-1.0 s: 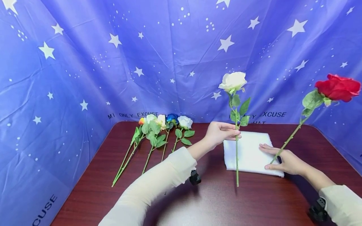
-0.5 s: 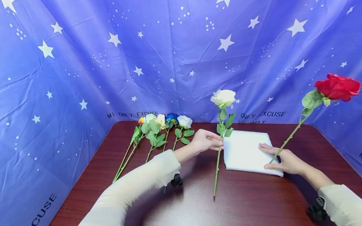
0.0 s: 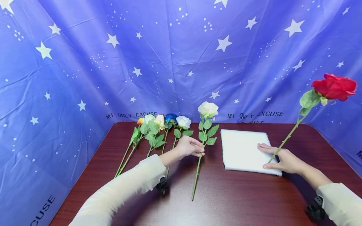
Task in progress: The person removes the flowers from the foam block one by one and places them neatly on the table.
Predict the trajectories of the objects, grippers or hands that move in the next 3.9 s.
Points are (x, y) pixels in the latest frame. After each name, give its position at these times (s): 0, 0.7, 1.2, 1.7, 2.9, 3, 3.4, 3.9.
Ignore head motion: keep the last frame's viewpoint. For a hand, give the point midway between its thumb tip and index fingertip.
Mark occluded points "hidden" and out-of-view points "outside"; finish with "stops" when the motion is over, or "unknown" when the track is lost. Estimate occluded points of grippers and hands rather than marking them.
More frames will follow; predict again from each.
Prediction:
cream white rose: (203, 144) (190, 150) stops
red rose: (305, 116) (305, 116) (305, 116) (305, 116) (305, 116) (305, 116) (305, 116) (309, 125)
left hand: (207, 150) (193, 157) (192, 152) (195, 144) (268, 137) (273, 137) (285, 140) (290, 148)

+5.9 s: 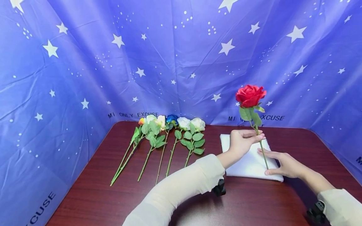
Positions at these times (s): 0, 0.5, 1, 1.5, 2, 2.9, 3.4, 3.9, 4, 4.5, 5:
red rose: (256, 127) (250, 127) (243, 128) (240, 129) (246, 129) (225, 126) (212, 136) (207, 143) (208, 144) (210, 150) (208, 148)
left hand: (267, 135) (261, 134) (254, 134) (256, 140) (261, 143) (234, 140) (218, 146) (213, 150) (213, 151) (215, 157) (212, 153)

